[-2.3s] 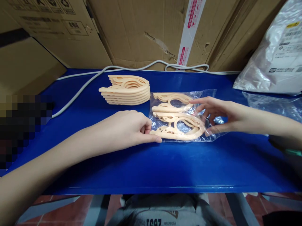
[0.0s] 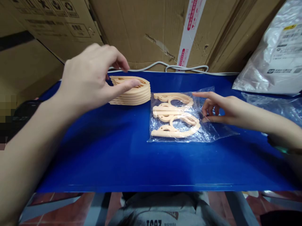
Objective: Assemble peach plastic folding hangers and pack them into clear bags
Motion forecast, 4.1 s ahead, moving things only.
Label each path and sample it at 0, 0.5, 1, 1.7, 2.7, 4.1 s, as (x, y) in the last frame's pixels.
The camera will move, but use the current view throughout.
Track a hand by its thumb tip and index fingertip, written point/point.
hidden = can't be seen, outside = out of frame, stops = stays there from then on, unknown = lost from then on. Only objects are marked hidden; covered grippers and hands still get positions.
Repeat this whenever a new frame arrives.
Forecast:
peach folding hanger: (128, 83) (128, 84) (141, 87) (181, 115) (179, 117) (184, 115)
left hand: (141, 80)/(126, 70) (133, 93)/(127, 77) (150, 105)/(136, 74) (177, 140)/(175, 92) (176, 138)/(178, 94) (174, 114)/(161, 79)
right hand: (202, 119)/(191, 95) (204, 110)/(195, 90) (207, 103)/(199, 91) (199, 113)/(197, 96) (198, 115)/(196, 98) (188, 133)/(186, 94)

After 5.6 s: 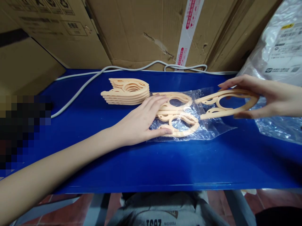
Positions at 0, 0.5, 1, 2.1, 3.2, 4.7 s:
clear plastic bag: (184, 117) (185, 117) (185, 117) (184, 116) (191, 116) (178, 113)
peach folding hanger: (226, 104) (191, 110) (179, 110) (172, 111) stops
left hand: (173, 134)/(170, 100) (173, 132)/(169, 100) (170, 121)/(168, 98) (169, 119)/(168, 100) (206, 141)/(201, 116) (197, 141)/(194, 138)
right hand: (234, 112)/(219, 88) (203, 121)/(193, 91) (203, 115)/(194, 88) (200, 102)/(195, 91) (207, 92)/(209, 79) (192, 111)/(185, 106)

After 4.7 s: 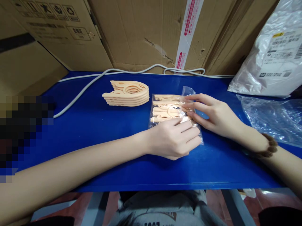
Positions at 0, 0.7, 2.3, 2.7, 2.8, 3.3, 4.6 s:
clear plastic bag: (176, 114) (169, 90) (165, 83) stops
clear plastic bag: (274, 118) (274, 118) hidden (193, 135) (189, 135) (190, 127) (180, 126)
peach folding hanger: (169, 112) (166, 87) (164, 80) stops
left hand: (194, 141)/(191, 138) (183, 117)/(181, 104) (177, 126)/(177, 107) (172, 120)/(176, 105) (169, 115)/(173, 102) (155, 115)/(157, 107) (159, 151)/(156, 104)
right hand: (189, 113)/(183, 108) (176, 88)/(172, 79) unknown

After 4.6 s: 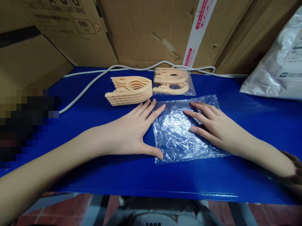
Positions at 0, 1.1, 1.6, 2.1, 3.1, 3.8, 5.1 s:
clear plastic bag: (190, 130) (188, 127) (188, 126) (184, 127) (184, 127) (184, 127) (187, 127)
peach folding hanger: (130, 85) (130, 85) (130, 85) (130, 85) (130, 85) (130, 85) (182, 132)
left hand: (164, 156)/(162, 104) (155, 153)/(161, 104) (153, 150)/(161, 101) (152, 150)/(160, 99) (153, 157)/(163, 100) (153, 103)/(150, 67) (187, 159)/(182, 110)
right hand: (191, 129)/(184, 111) (208, 113)/(212, 111) (200, 132)/(194, 119) (198, 140)/(189, 106) (197, 140)/(190, 103) (214, 130)/(198, 114) (199, 135)/(207, 127)

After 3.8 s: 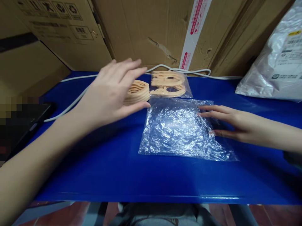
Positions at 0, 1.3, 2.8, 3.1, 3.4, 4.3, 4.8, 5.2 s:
peach folding hanger: (132, 88) (179, 135) (185, 127) (184, 124) (187, 125) (207, 117) (217, 113) (234, 117)
left hand: (151, 106)/(146, 71) (186, 161)/(179, 112) (170, 140)/(178, 104) (170, 137)/(179, 104) (177, 142)/(178, 105) (153, 114)/(162, 108) (149, 116)/(162, 107) (155, 120)/(162, 110)
right hand: (211, 131)/(195, 116) (196, 137)/(204, 129) (204, 133)/(215, 125) (201, 131)/(201, 115) (192, 146)/(193, 106) unknown

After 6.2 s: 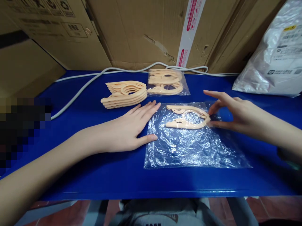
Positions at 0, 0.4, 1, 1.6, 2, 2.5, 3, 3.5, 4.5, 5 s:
clear plastic bag: (190, 136) (189, 135) (188, 135) (188, 135) (182, 130) (180, 129) stops
peach folding hanger: (188, 117) (179, 116) (175, 116) (173, 116) (170, 113) (168, 111) (167, 111) (167, 111) hidden hidden
peach folding hanger: (125, 89) (125, 89) (125, 89) (125, 89) (125, 89) (125, 89) (125, 89) (127, 89) (181, 126) (182, 128)
left hand: (158, 137)/(159, 105) (164, 129)/(162, 103) (164, 128)/(165, 108) (163, 126)/(164, 106) (160, 121)/(161, 105) (165, 134)/(164, 106) (145, 101)/(136, 73) (141, 101)/(133, 80) (176, 146)/(177, 101) (179, 147)/(179, 106)
right hand: (206, 120)/(202, 92) (199, 117)/(194, 94) (198, 116)/(193, 97) (199, 116)/(195, 98) (195, 122)/(191, 100) (194, 125)/(186, 103) (196, 121)/(189, 101) (200, 114)/(193, 97) (200, 124)/(208, 117) (188, 149)/(183, 112)

